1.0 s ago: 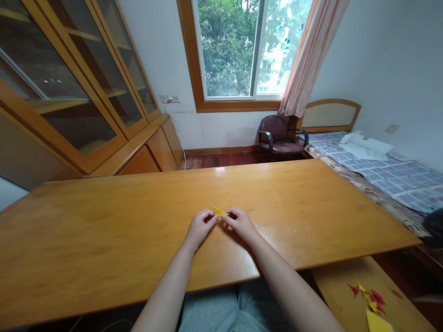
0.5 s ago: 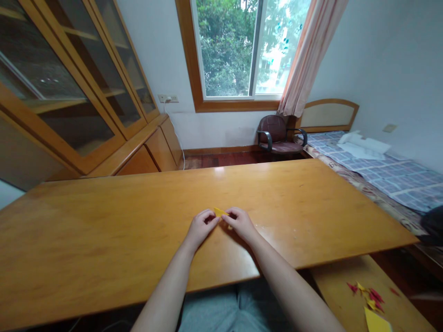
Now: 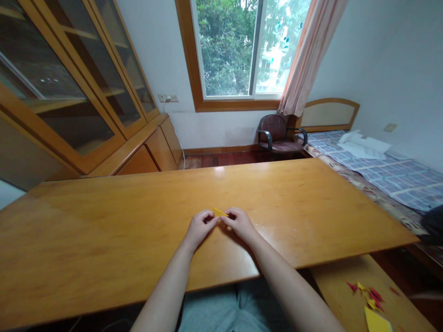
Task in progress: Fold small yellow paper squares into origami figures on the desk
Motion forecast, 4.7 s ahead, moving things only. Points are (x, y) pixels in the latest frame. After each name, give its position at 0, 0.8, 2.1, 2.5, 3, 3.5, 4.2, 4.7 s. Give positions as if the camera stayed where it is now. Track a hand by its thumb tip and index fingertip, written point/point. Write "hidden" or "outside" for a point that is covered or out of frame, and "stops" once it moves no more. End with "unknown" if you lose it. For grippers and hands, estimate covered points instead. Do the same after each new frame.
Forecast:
left hand: (217, 218)/(213, 223) (216, 217)/(211, 222) (216, 216)/(217, 212) (216, 216)/(217, 212) (214, 213)/(214, 210) (214, 213)/(214, 214) (218, 217)/(219, 220) (215, 215)/(217, 217)

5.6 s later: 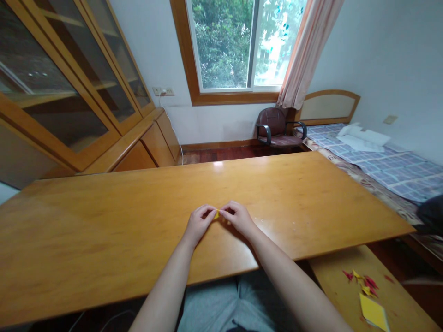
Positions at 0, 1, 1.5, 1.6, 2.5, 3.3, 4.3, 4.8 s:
small folded yellow paper: (217, 214) (216, 217) (215, 214) (212, 211) (215, 213) (215, 212) (217, 206) (217, 204)

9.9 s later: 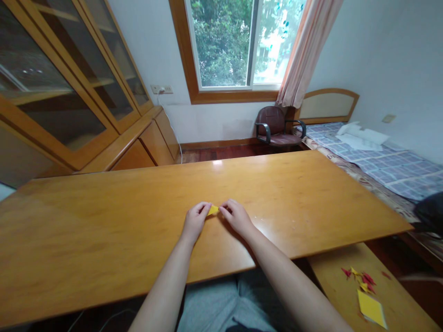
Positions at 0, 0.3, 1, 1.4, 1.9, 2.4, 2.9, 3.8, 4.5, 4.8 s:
left hand: (211, 205)/(213, 209) (211, 205)/(212, 209) (210, 204)/(211, 210) (209, 203)/(210, 209) (213, 206)/(214, 212) (214, 209)/(215, 213) (217, 211)/(217, 217) (214, 209)/(214, 213) stops

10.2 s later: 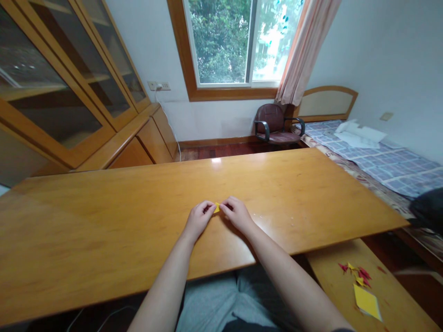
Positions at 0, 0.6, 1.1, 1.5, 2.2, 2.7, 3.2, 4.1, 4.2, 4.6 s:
left hand: (215, 206)/(215, 210) (215, 206)/(216, 210) (218, 208)/(218, 212) (217, 208)/(217, 213) (213, 205)/(214, 209) (215, 206)/(214, 212) (214, 205)/(214, 202) stops
right hand: (221, 206)/(221, 210) (221, 206)/(221, 210) (222, 205)/(223, 210) (226, 202)/(226, 207) (229, 199)/(228, 203) (225, 201)/(225, 202) (226, 201)/(225, 197) (222, 204)/(220, 202) stops

